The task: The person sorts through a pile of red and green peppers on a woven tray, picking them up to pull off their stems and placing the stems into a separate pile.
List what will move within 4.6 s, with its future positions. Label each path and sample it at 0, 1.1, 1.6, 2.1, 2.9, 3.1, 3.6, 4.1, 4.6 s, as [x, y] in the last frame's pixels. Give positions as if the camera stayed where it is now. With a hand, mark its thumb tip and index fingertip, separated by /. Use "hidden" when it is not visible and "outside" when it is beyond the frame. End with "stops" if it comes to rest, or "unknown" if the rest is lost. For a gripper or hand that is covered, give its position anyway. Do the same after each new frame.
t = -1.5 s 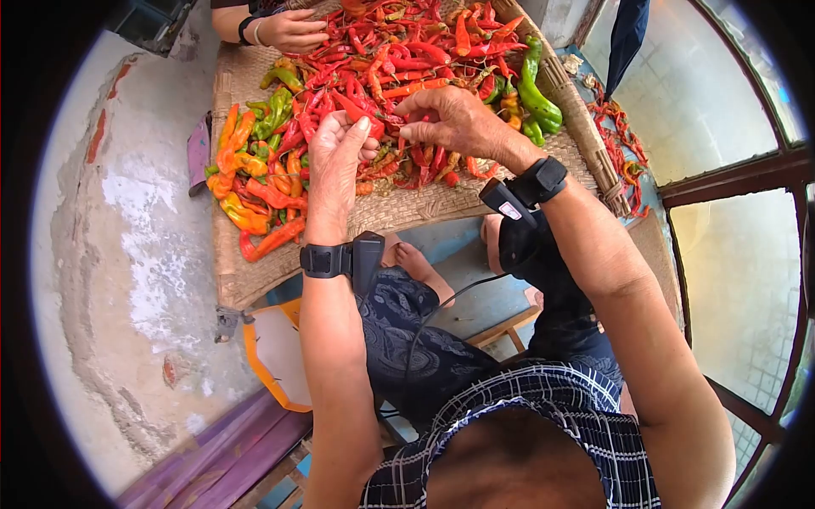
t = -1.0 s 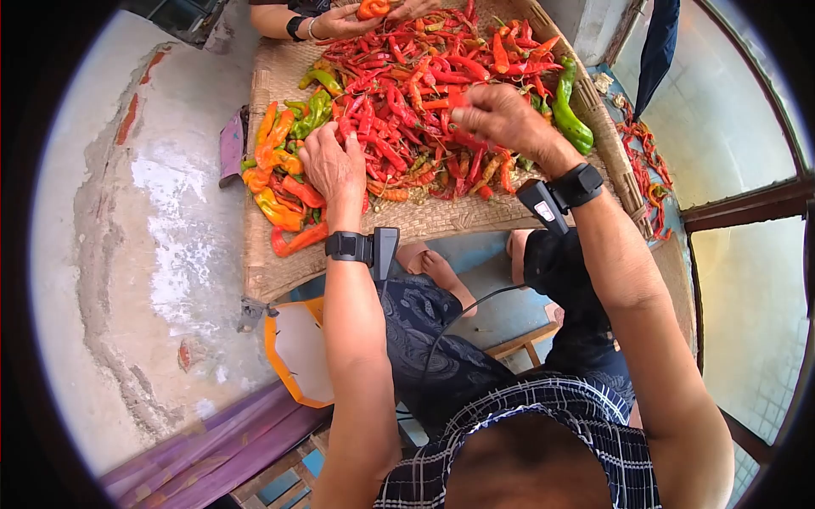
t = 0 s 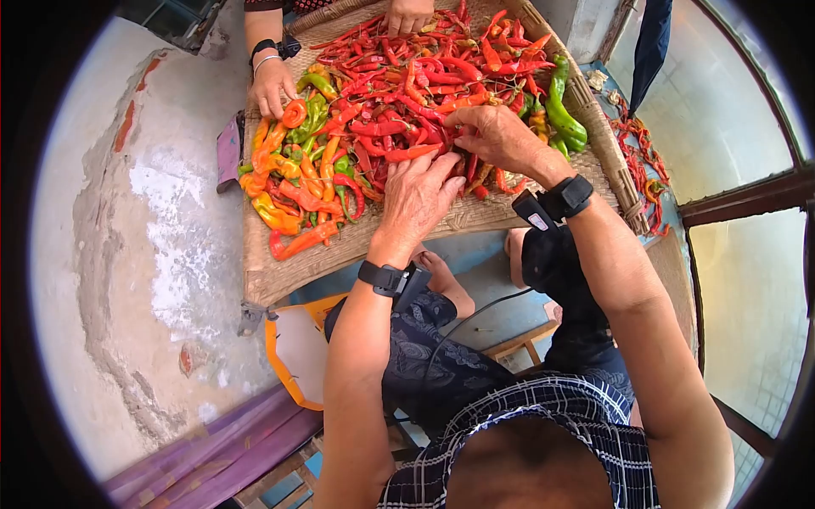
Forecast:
long red pepper: hidden hidden hidden hidden [407, 129] [463, 46] hidden hidden hidden
curved yellow-green pepper: hidden hidden hidden hidden [392, 136] [392, 136] [401, 115] [449, 83] hidden
short red pepper: hidden hidden hidden hidden hidden hidden hidden [390, 119] [423, 110]
left hand: [457, 182]/[454, 155] [414, 144]/[403, 126] [363, 131]/[357, 122] [376, 160]/[376, 145] [341, 130]/[354, 127] [378, 150]/[366, 142] [394, 138]/[387, 134] [402, 143]/[395, 146] [424, 141]/[423, 141]
right hand: [458, 139]/[448, 121] [507, 47]/[494, 50] [430, 160]/[445, 164] [454, 96]/[449, 93] [426, 156]/[431, 149] [472, 62]/[459, 61] [430, 129]/[434, 130] [454, 94]/[456, 109] [420, 129]/[428, 135]

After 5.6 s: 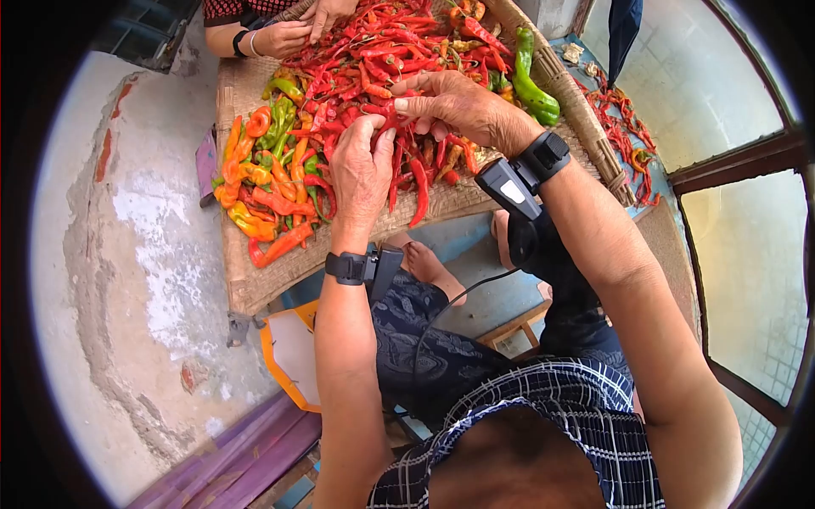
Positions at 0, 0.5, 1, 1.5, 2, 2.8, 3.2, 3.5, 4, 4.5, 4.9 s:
left hand: [388, 132]/[380, 122] [424, 169]/[403, 172] [403, 141]/[403, 141] [395, 178]/[386, 170] [345, 134]/[349, 129] [391, 147]/[383, 149] [379, 133]/[384, 137] [374, 137]/[360, 139] [381, 138]/[375, 138] [349, 133]/[352, 124] [328, 131]/[329, 126]
right hand: [396, 105]/[396, 99] [475, 32]/[462, 37] [397, 139]/[406, 134] [486, 31]/[477, 38] [378, 157]/[374, 140] [402, 117]/[403, 108] [385, 130]/[396, 136] [453, 35]/[444, 43] [391, 135]/[398, 122] [390, 159]/[377, 132] [396, 150]/[415, 146]

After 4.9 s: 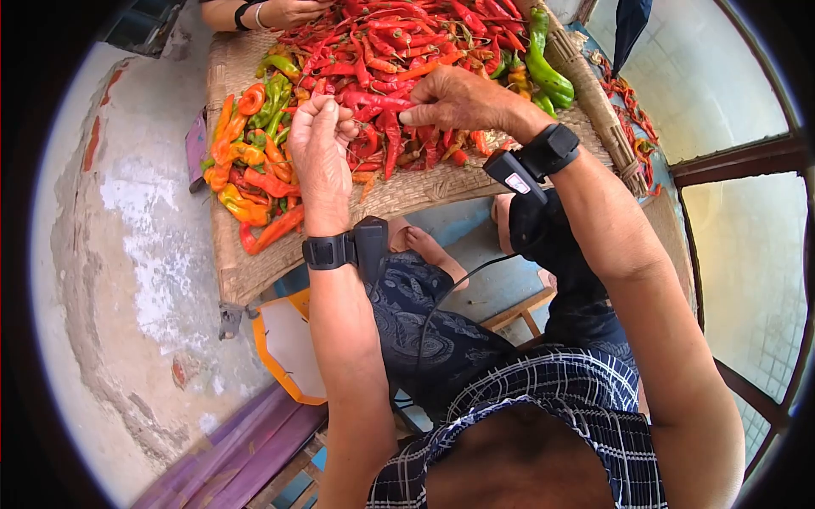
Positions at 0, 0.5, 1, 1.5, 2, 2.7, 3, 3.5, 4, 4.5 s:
tapered red pepper: hidden hidden hidden [396, 94] [374, 82] hidden hidden hidden hidden hidden
left hand: [330, 104]/[330, 99] [368, 94]/[364, 87] [405, 114]/[401, 112] [383, 107]/[373, 94] [361, 91]/[379, 82] [403, 120]/[380, 110] [400, 108]/[391, 98] [392, 118]/[385, 105] [391, 94]/[381, 96] [361, 93]/[364, 97]
right hand: [404, 125]/[423, 122] [407, 78]/[406, 70] [405, 78]/[417, 92] [415, 57]/[413, 52] [390, 78]/[389, 71] [443, 29]/[437, 28] [405, 99]/[409, 81] outside [421, 58]/[426, 74] [394, 109]/[412, 117]

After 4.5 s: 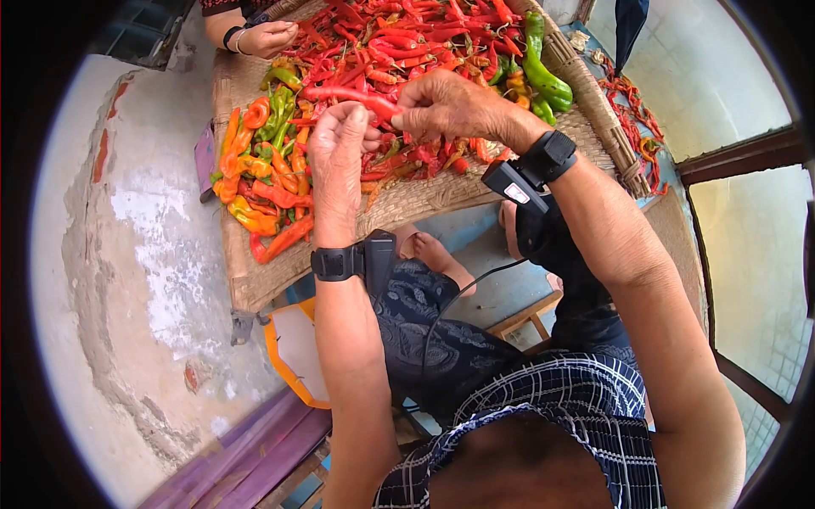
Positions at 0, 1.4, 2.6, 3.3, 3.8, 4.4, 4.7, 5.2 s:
bright red pepper: hidden hidden hidden [378, 113] [395, 99] hidden hidden hidden
left hand: [359, 107]/[364, 110] [382, 110]/[376, 86] [378, 124]/[376, 120] [358, 132]/[361, 115] [395, 133]/[392, 114] [434, 119]/[445, 105] [401, 93]/[398, 92] [452, 113]/[435, 73]
right hand: [392, 121]/[411, 128] [483, 12]/[470, 21] [414, 104]/[410, 89] [467, 15]/[453, 26] [391, 102]/[404, 114] [445, 38]/[437, 46] [432, 91]/[423, 79] [479, 20]/[493, 3]

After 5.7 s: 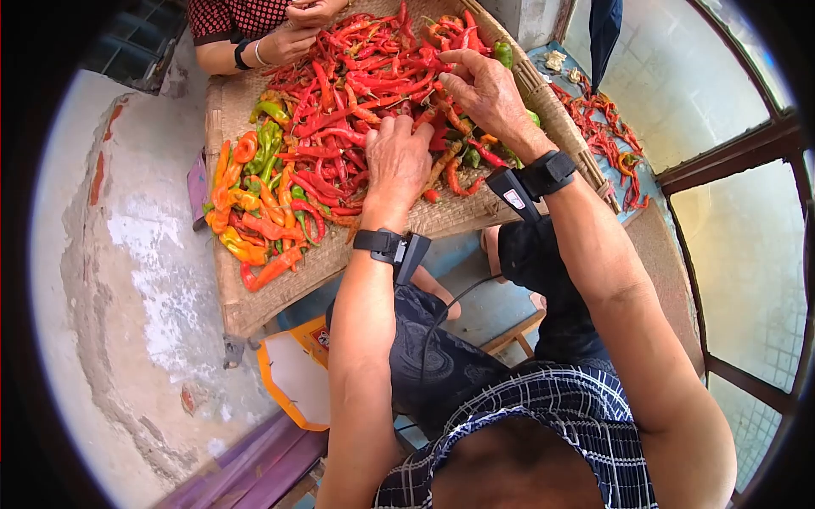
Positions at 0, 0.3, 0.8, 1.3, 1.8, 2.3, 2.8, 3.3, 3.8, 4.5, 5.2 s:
orange-red pepper: hidden [353, 143] [350, 152] [375, 71] hidden hidden hidden hidden hidden hidden hidden
pointed orange-red pepper: hidden hidden [324, 162] [331, 150] [368, 131] hidden hidden hidden hidden hidden hidden
long yellow-orange pepper: [442, 164] [442, 164] [442, 164] [442, 164] [442, 164] [428, 128] [414, 95] hidden hidden hidden hidden
left hand: [419, 154]/[423, 129] [363, 164]/[352, 156] [344, 155]/[340, 147] [350, 150]/[344, 150] [376, 134]/[378, 128] [426, 155]/[420, 148] [383, 133]/[372, 127] [465, 137]/[459, 134] [404, 128]/[402, 123] [422, 172]/[418, 162] [410, 86]/[387, 66]
right hand: [445, 77]/[447, 59] [439, 87]/[439, 73] [376, 156]/[364, 132] [393, 95]/[396, 85] [397, 149]/[406, 139] [424, 129]/[417, 111] [446, 110]/[447, 106] [466, 78]/[466, 67] [416, 157]/[423, 156] [428, 160]/[427, 142] [436, 77]/[444, 46]

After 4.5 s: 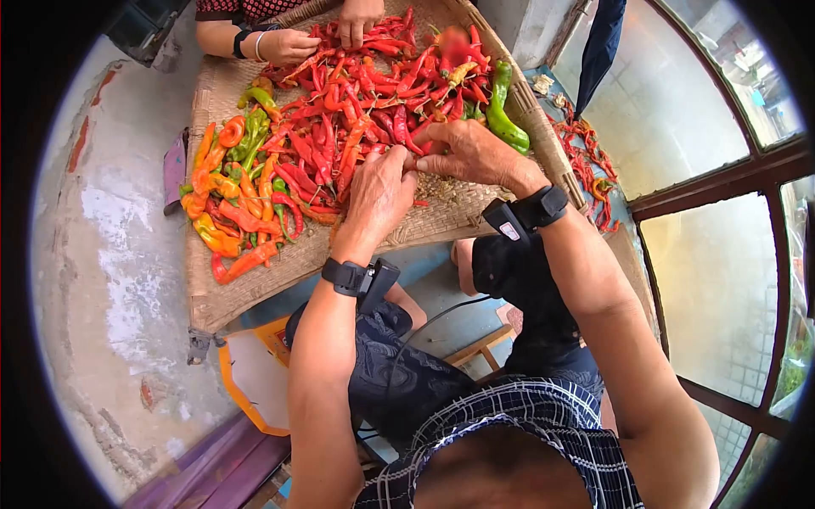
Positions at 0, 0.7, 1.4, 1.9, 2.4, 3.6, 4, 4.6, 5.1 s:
thick red pepper: hidden hidden hidden [385, 137] [435, 69] hidden hidden hidden hidden
small orange-red pepper: hidden hidden hidden hidden hidden hidden hidden [326, 170] [381, 135]
left hand: [410, 177]/[407, 167] [408, 91]/[389, 68] [378, 162]/[367, 147] [371, 158]/[365, 136] [361, 166]/[356, 159] [359, 169]/[349, 150] [349, 211]/[334, 201] [330, 183]/[328, 183] [382, 144]/[380, 136]
right hand: [420, 165]/[420, 148] [442, 84]/[454, 56] [440, 125]/[440, 114] [405, 137]/[390, 111] [425, 90]/[432, 89] [390, 152]/[374, 134] [395, 144]/[385, 137] [398, 107]/[403, 110] [380, 127]/[383, 139]

